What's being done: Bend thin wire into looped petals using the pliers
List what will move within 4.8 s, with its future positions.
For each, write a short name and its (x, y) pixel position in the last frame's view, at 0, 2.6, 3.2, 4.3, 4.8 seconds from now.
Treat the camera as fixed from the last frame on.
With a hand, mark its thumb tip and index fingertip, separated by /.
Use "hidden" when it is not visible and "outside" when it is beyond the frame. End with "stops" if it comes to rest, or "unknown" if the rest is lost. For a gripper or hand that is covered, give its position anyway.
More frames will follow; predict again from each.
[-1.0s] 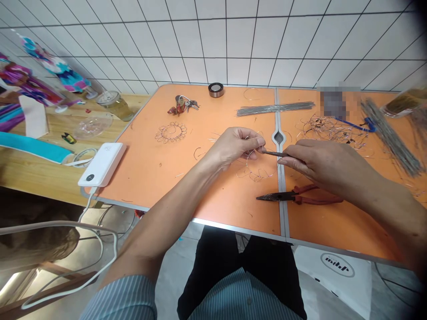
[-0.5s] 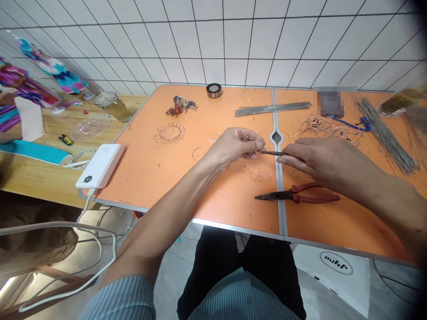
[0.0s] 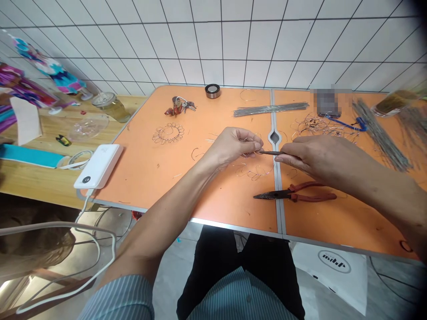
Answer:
yellow-handled pliers: (278, 154) hidden (280, 154) (291, 156) (291, 160)
left hand: (262, 148)/(260, 149) (268, 143)/(265, 142) (269, 146)/(266, 144) (262, 141)/(262, 140) (266, 142)/(260, 139)

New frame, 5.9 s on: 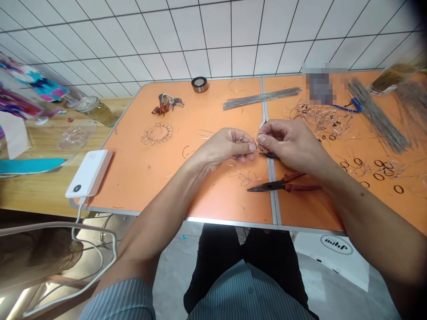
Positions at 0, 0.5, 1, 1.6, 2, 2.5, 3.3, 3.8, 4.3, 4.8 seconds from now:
thin looped wire piece: (250, 151) (248, 153) (245, 154) (249, 152) (244, 145) (249, 146) (249, 143) (248, 143) (252, 141) (252, 139)
left hand: (259, 151)/(253, 152) (257, 151)/(255, 151) (257, 150)/(253, 152) (262, 147)/(253, 151) (256, 134)/(248, 140) (257, 136)/(252, 142) (263, 130)/(251, 138) (260, 126)/(248, 134) (267, 124)/(250, 132) (271, 125)/(251, 133)
right hand: (250, 140)/(260, 146) (249, 140)/(258, 142) (255, 138)/(257, 141) (261, 126)/(260, 132) (266, 131)/(262, 130) (259, 139)/(256, 145) (255, 139)/(256, 144) (254, 138)/(254, 139) stops

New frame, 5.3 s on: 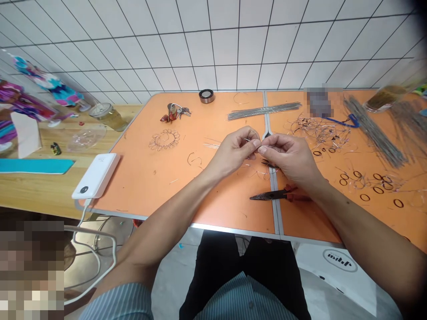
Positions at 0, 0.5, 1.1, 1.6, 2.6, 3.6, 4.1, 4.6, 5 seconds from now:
thin looped wire piece: (256, 149) (256, 150) (257, 149) (257, 150) (256, 157) (256, 158) stops
left hand: (274, 139)/(257, 145) (270, 136)/(255, 145) (266, 142)/(255, 146) (275, 141)/(255, 147) (267, 144)/(259, 150) (264, 155)/(258, 158) (265, 145)/(265, 152) (267, 146)/(262, 155) (267, 147)/(259, 156)
right hand: (256, 151)/(261, 151) (255, 150)/(261, 151) (258, 151)/(260, 150) (257, 151)/(261, 151) (257, 143)/(264, 149) (264, 148)/(268, 149) (267, 145)/(273, 146) (262, 143)/(266, 146) (260, 143)/(267, 150)

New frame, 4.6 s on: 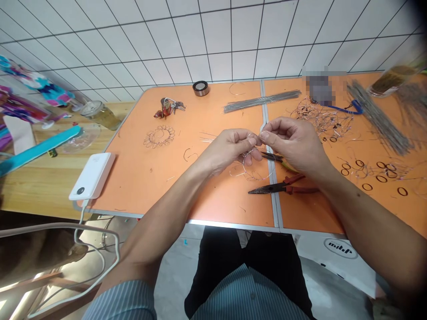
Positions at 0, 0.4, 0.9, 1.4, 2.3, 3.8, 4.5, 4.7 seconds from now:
yellow-handled pliers: (280, 159) (280, 159) (280, 159) (280, 159) hidden (279, 143) (275, 143) (274, 141)
thin looped wire piece: (252, 152) (252, 153) (251, 154) (252, 149) (248, 149) (242, 143) stops
left hand: (264, 138)/(258, 148) (263, 139)/(256, 149) (256, 152)/(256, 146) (261, 151)/(256, 148) (263, 135)/(246, 137) (254, 129)/(243, 133) (254, 134)/(245, 135) (253, 133)/(244, 135)
right hand: (259, 134)/(263, 138) (256, 135)/(264, 142) (254, 136)/(264, 142) (252, 140)/(260, 140) (256, 143)/(258, 146) (277, 149)/(281, 151) (273, 150)/(274, 145) (272, 148)/(274, 145)

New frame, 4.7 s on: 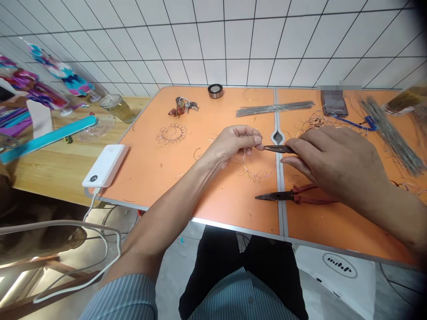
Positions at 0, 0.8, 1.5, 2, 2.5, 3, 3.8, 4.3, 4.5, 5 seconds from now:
yellow-handled pliers: (287, 149) (284, 150) (286, 147) (284, 147) (290, 142) (296, 137) (283, 143) (293, 142) (294, 146) (290, 147)
thin looped wire piece: (254, 151) (254, 154) (257, 153) (258, 152) (260, 152) (266, 151) (261, 153) (260, 147) stops
left hand: (268, 140)/(257, 140) (269, 143)/(259, 142) (266, 143)/(261, 148) (262, 147)/(261, 150) (265, 148)/(264, 152) (281, 145)/(266, 150) (281, 134)/(265, 143) (278, 129)/(262, 139) (279, 130)/(262, 139) (281, 133)/(266, 141)
right hand: (285, 156)/(286, 153) (279, 158)/(297, 165) (279, 153)/(298, 163) (279, 152)/(297, 161) unknown

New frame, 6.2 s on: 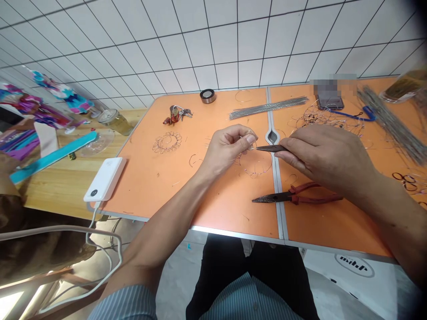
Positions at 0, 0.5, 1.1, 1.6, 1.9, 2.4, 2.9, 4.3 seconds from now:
right hand: (277, 151)/(284, 158) (277, 152)/(281, 151) (277, 152)/(280, 150) (277, 154)/(280, 154) (278, 153)/(281, 152) (277, 152)/(279, 151) (277, 150)/(280, 149) (278, 152)/(279, 154)

